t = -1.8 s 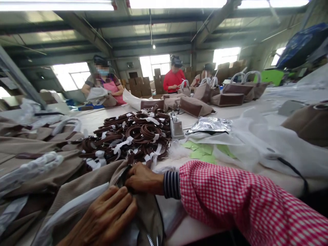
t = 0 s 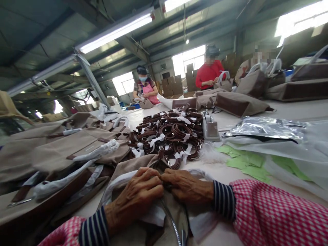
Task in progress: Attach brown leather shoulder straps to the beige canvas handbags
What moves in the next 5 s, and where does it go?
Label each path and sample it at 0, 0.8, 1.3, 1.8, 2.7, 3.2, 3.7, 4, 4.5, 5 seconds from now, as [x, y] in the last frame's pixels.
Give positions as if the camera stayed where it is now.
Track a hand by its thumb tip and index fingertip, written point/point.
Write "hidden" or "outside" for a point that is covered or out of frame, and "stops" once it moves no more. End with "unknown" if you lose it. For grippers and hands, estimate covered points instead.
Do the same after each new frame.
beige canvas handbag: [146, 219] [145, 213] [145, 206] [146, 213] [136, 214] [140, 214] [138, 217] [137, 223] [138, 238] [137, 236]
coiled brown leather strap: hidden hidden [180, 131] [187, 139] [189, 168] stops
left hand: [162, 191]/[159, 198] [157, 173]/[156, 179] stops
right hand: [173, 190]/[163, 188] [173, 211]/[169, 208] [186, 139]/[183, 135] [188, 138]/[196, 141] [230, 148]/[233, 152] [228, 164]/[237, 170] [246, 185]/[267, 194] [226, 164]/[235, 171] [218, 182]/[223, 190] [217, 183]/[214, 192]

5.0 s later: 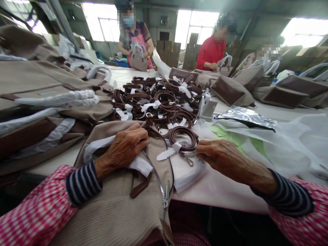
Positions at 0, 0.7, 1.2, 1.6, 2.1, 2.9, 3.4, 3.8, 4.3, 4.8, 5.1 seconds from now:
beige canvas handbag: [123, 191] [124, 191] [126, 190] [127, 193] [125, 192] [122, 197] [123, 195] [116, 194] [117, 189] [120, 194] [119, 196]
coiled brown leather strap: [182, 139] [182, 138] [183, 137] [185, 135] [181, 133] [180, 134] [179, 136] [176, 138] [174, 138] [178, 138] [177, 139]
left hand: [148, 139]/[145, 145] [148, 139]/[143, 145] [149, 139]/[143, 144] [147, 136]/[142, 143] [145, 136]/[141, 142] [146, 135]/[141, 141] [145, 137]/[143, 142] [139, 143]/[143, 146] [139, 145]/[141, 146] [146, 139]/[147, 141] [143, 141]/[144, 145]
right hand: [207, 154]/[202, 160] [197, 154]/[198, 162] [185, 156]/[183, 159] [188, 150]/[183, 152] [159, 139]/[158, 142] [155, 141]/[155, 144] [153, 143]/[152, 145] [151, 146]/[149, 146] [150, 147]/[147, 146] [153, 146]/[149, 147] [151, 147]/[147, 149]

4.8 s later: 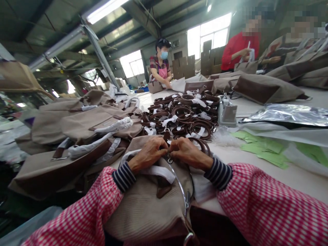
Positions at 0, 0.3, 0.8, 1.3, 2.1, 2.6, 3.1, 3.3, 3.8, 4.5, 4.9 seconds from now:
coiled brown leather strap: [197, 147] [197, 148] [195, 149] [196, 149] [185, 157] [185, 157] [184, 161] [185, 160] [187, 151] [197, 149] [198, 148]
left hand: [167, 149]/[168, 151] [166, 152]/[167, 155] [162, 153]/[165, 154] [166, 153]/[166, 157] [164, 144]/[162, 148] [164, 145]/[164, 149] [165, 148]/[166, 149] [166, 148]/[167, 150] [165, 149]/[165, 151] [162, 175]/[176, 177] [145, 166]/[151, 175]
right hand: [174, 155]/[171, 156] [173, 156]/[169, 159] [172, 157]/[167, 160] [172, 157]/[170, 159] [165, 147]/[167, 149] [167, 135]/[170, 138] [162, 146]/[167, 150] [163, 147]/[168, 151] [163, 149]/[169, 152] [172, 160]/[171, 158] [172, 159]/[173, 160]

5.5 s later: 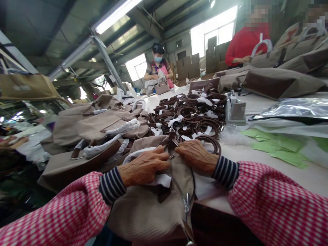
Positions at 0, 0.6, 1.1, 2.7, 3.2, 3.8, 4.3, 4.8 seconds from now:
beige canvas handbag: [154, 195] [147, 190] [149, 192] [145, 194] [147, 193] [156, 188] [156, 175] [169, 161]
coiled brown leather strap: [207, 146] [199, 144] [198, 153] [174, 163] [170, 160] hidden hidden hidden
left hand: [158, 168]/[160, 174] [152, 170]/[154, 174] [149, 167]/[156, 172] [149, 167]/[164, 173] [151, 161]/[162, 166] [170, 154]/[176, 146] [181, 121]/[180, 125] [176, 129]/[171, 137]
right hand: [181, 154]/[182, 158] [177, 144]/[179, 147] [189, 139]/[188, 136] [183, 176]/[179, 179] [176, 180]/[170, 175] [187, 157]/[182, 159] [190, 156]/[187, 160] [188, 154]/[185, 155]

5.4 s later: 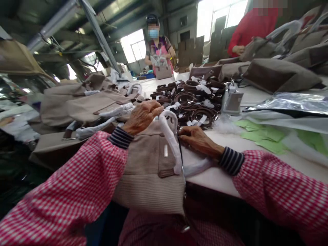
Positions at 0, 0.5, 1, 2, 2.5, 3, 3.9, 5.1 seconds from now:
beige canvas handbag: [151, 164] [153, 154] [144, 71] [93, 93] [65, 105] stops
beige canvas handbag: [100, 107] [100, 107] [100, 107] [98, 107] [146, 152] [143, 156] [150, 166] [148, 153]
left hand: [164, 108]/[162, 111] [120, 166]/[129, 160] [108, 70]/[113, 74] [78, 92]/[76, 96] [190, 176]/[190, 161] [154, 129]/[157, 138] [168, 123]/[166, 122] [168, 114]/[166, 118]
right hand: [180, 139]/[178, 141] [178, 148]/[175, 143] [159, 46]/[161, 52] [159, 134]/[160, 137] [194, 137]/[190, 137] [192, 120]/[186, 121] [167, 123]/[165, 124] [179, 163]/[180, 165]

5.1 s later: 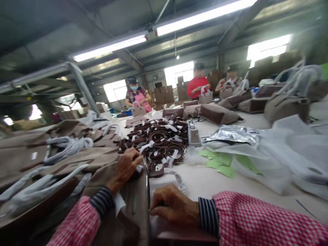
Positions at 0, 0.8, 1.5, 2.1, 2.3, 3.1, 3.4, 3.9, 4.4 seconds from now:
beige canvas handbag: [123, 205] [155, 174] [129, 221] [129, 216] [128, 216] [138, 199] [134, 216] [127, 215] [144, 224]
right hand: [156, 211]/[157, 213] [169, 200]/[172, 199] [175, 199]/[163, 200] [153, 182]/[154, 184] [153, 178]/[152, 180] unknown

